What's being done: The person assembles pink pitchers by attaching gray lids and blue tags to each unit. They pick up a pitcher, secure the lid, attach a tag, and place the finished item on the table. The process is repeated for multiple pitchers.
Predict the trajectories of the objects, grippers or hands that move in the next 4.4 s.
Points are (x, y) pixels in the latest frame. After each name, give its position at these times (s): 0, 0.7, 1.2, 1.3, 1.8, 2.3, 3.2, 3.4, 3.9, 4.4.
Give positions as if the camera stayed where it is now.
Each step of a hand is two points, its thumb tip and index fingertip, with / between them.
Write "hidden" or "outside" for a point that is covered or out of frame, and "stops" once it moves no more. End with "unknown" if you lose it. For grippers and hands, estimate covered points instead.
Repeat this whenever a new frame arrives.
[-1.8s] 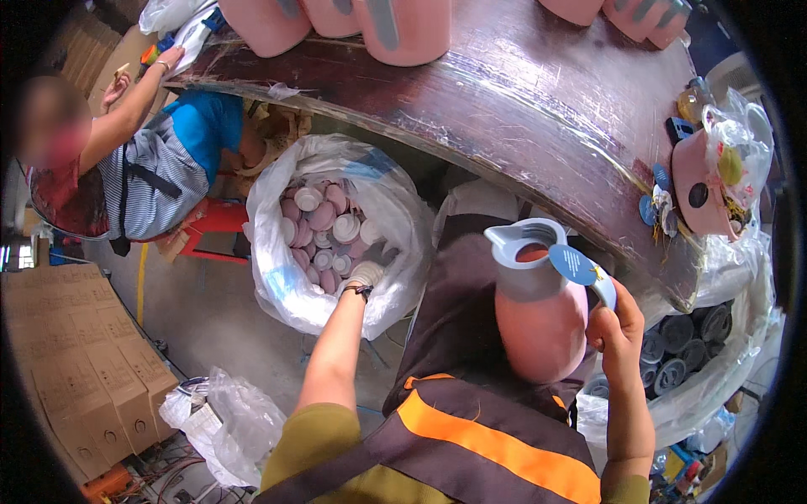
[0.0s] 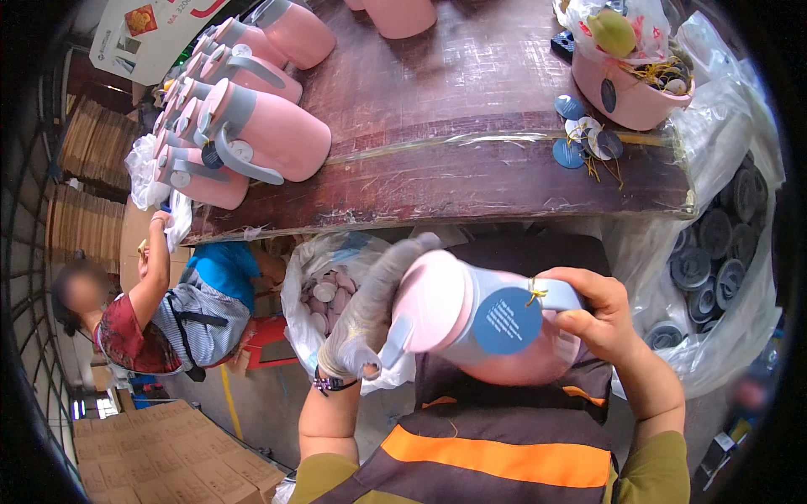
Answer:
pink pitcher with gray handle: (504, 328) (484, 341) (514, 268) (513, 276) (506, 333) (342, 184) (262, 108) stops
pink pitcher with gray handle: (401, 15) (401, 15) (401, 15) (401, 15) (401, 15) (401, 15) outside outside (515, 289) (537, 314)
pink lid with gray lever: (429, 302) (430, 333) (419, 272) (417, 276) (447, 357) (267, 133) (215, 82) stops
round blue and white tag with string: (507, 321) (499, 384) (444, 342) (440, 352) (515, 349) (345, 166) (211, 139) stops
left hand: (398, 372)/(419, 249) (321, 318)/(419, 280) (421, 290)/(408, 236) (443, 311)/(399, 239) (451, 408)/(451, 293) (374, 303)/(362, 278) (337, 150)/(300, 140) (337, 147)/(304, 138) (415, 185)/(426, 182) (498, 287)/(491, 272)
right hand: (553, 323)/(542, 279) (531, 404)/(522, 359) (492, 366)/(486, 345) (495, 368)/(480, 348) (539, 326)/(539, 258) (381, 191)/(378, 172) outside outside (506, 275)/(512, 244) (679, 283)/(690, 271)

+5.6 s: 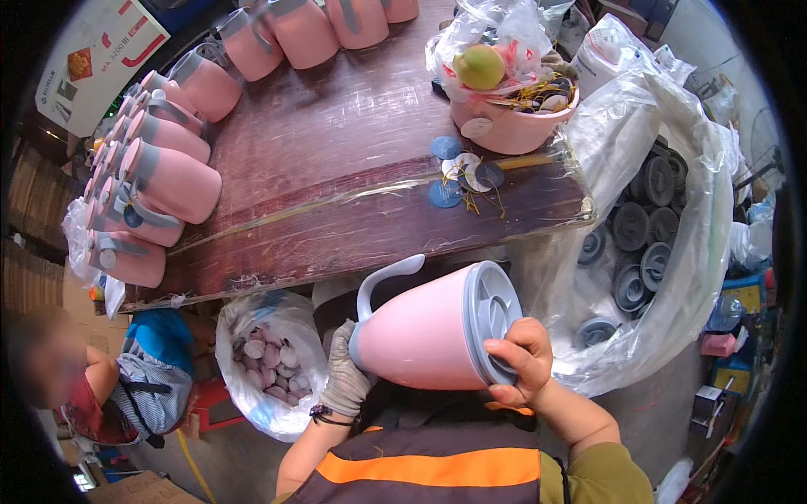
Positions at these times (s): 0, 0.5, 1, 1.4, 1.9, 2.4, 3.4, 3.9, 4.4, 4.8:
pink pitcher with gray handle: (422, 331) (398, 293) (401, 327) (405, 322) (410, 326) (402, 330) (387, 342) (384, 342) (372, 340) (357, 351)
pink lid with gray lever: (132, 160) (132, 160) (132, 160) (132, 160) (132, 160) (132, 160) (132, 160) (185, 222) (268, 297) (343, 348)
round gray base cap: (494, 321) (496, 288) hidden hidden hidden hidden hidden hidden hidden hidden
round blue and white tag with string: (489, 174) (489, 174) (489, 171) (488, 230) (438, 300) (397, 296) (302, 292) (373, 299) (360, 310) (355, 346)
left hand: (336, 326)/(360, 319) (316, 328)/(313, 292) (345, 318)/(345, 316) (375, 336)/(397, 326) (369, 319)/(381, 315) (385, 319)/(369, 268) (316, 287)/(312, 265) (299, 341)/(294, 336) (292, 345)/(278, 341) (294, 347)/(310, 319)
right hand: (492, 377)/(495, 329) (494, 331)/(484, 294) (489, 181)/(498, 157) (492, 228)/(497, 228) (444, 301)/(443, 294) (405, 277)/(403, 270) (426, 341)/(420, 333) (415, 332)/(421, 322) (393, 342)/(400, 333) (379, 401)/(376, 378)

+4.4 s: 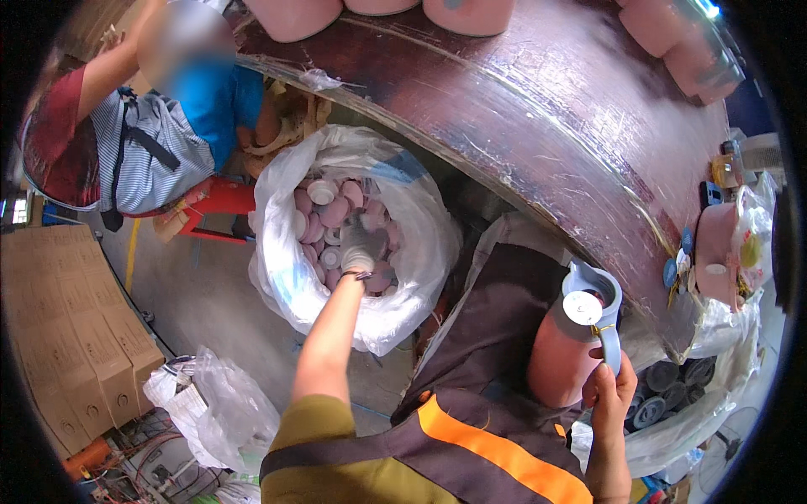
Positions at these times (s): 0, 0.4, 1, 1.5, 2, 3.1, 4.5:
pink pitcher with gray handle: (570, 343) (587, 364) (646, 388) (677, 393) (666, 405) (660, 443) (676, 434)
pink lid with gray lever: (539, 212) (521, 320) (486, 251) (526, 305) (546, 369) (572, 342) (590, 405)
round blue and white tag with string: (581, 307) (595, 355) (609, 443) (639, 446) hidden (659, 446) (657, 455)
left hand: (379, 226)/(363, 208) (539, 315)/(543, 279) (640, 382)/(648, 260) (608, 375)/(634, 307) (572, 425)/(613, 382) (614, 425)/(640, 335) (558, 436)/(623, 361)
right hand: (600, 366)/(593, 354) (550, 410)/(561, 386) (580, 429)/(598, 407) (578, 426)/(600, 408) (584, 431)/(598, 405) (631, 412)/(632, 373) (609, 405)/(637, 371)

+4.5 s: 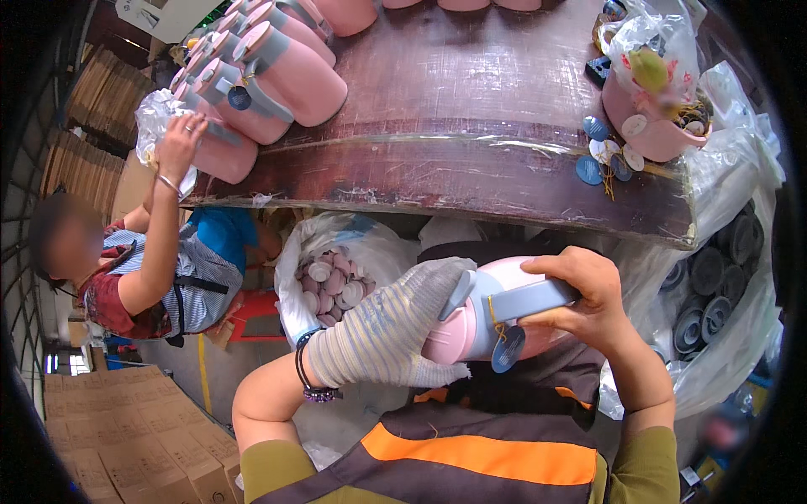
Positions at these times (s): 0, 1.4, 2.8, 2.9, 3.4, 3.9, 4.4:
pink pitcher with gray handle: (511, 312) (272, 144) (254, 137) stops
pink pitcher with gray handle: hidden outside (506, 342) (509, 342) (507, 317) (490, 285) (492, 278)
pink lid with gray lever: (449, 325) (221, 111) (204, 108) stops
round gray base cap: hidden hidden (679, 353) (679, 353) (647, 325) (601, 343) (597, 339)
left hand: (457, 370)/(471, 274) (354, 170)/(343, 147) (537, 275)/(529, 243) (544, 280)/(536, 249) (534, 244)/(524, 245) (427, 236)/(439, 231) (416, 245)/(430, 243)
right hand: (519, 326)/(526, 279) (504, 91)/(507, 75) (593, 312)/(576, 325) (640, 292)/(632, 293) (658, 336)/(657, 337) (631, 343)/(623, 339) (585, 380)/(606, 353)

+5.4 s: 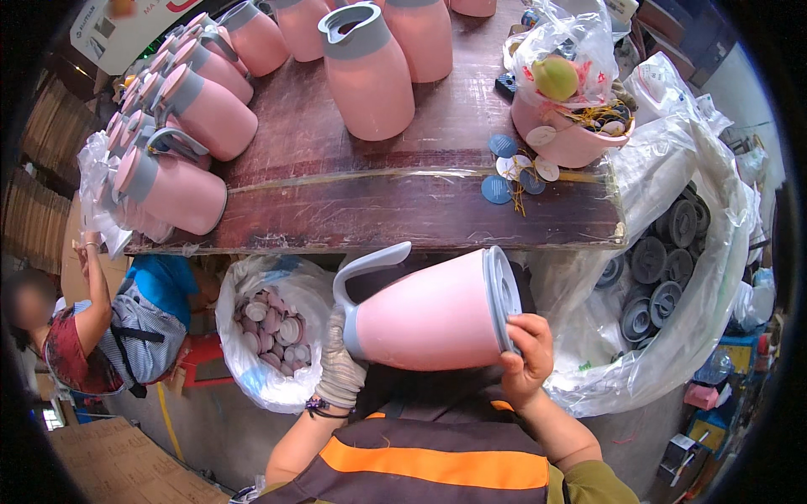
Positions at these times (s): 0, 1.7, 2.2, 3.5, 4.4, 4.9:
pink pitcher with gray handle: (425, 312) (434, 335) (406, 291) (440, 312) (435, 309) (443, 313)
round gray base cap: (503, 300) (521, 343) (471, 274) hidden hidden hidden
round blue and white tag with string: hidden hidden hidden (567, 162) (484, 278) (508, 284)
left hand: (334, 313)/(355, 307) (332, 303)/(353, 289) (314, 291)/(333, 289) (437, 303)/(432, 283) (452, 320)/(449, 305) (423, 311)/(440, 288)
right hand: (500, 354)/(505, 328) (531, 251)/(488, 243) (490, 296)/(480, 272) (566, 172)/(565, 168) (487, 287)/(476, 283) (509, 285)/(500, 276)

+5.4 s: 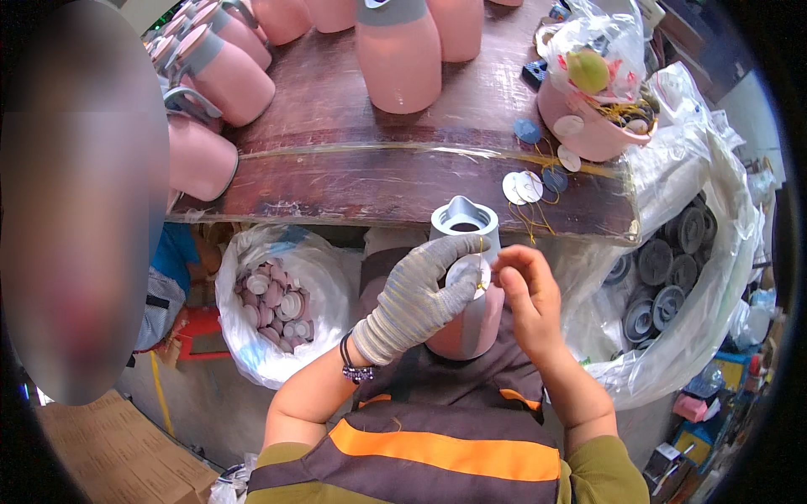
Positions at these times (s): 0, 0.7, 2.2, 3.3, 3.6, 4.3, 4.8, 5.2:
pink pitcher with gray handle: (464, 292) (429, 312) (415, 315) (401, 295) (422, 282) (445, 300) (453, 288) (457, 256)
pink lid with gray lever: hidden hidden (370, 301) (351, 254) (356, 247) (380, 283) (373, 283) (387, 231)
round blue and white tag with string: (468, 277) (445, 315) (417, 348) (426, 337) (416, 323) (421, 339) (418, 348) (450, 301)
left hand: (480, 279)/(478, 247) (399, 333)/(410, 327) (389, 339)/(369, 248) (317, 312)/(324, 219) (367, 302)/(336, 220) (404, 309)/(392, 239) (399, 305)/(385, 243) (352, 278)/(361, 236)
right hand: (494, 279)/(488, 262) (477, 323)/(477, 298) (443, 350)/(441, 309) (457, 343)/(461, 285) (444, 335)/(449, 283) (449, 344)/(450, 302) (449, 353)/(444, 312) (476, 312)/(478, 261)

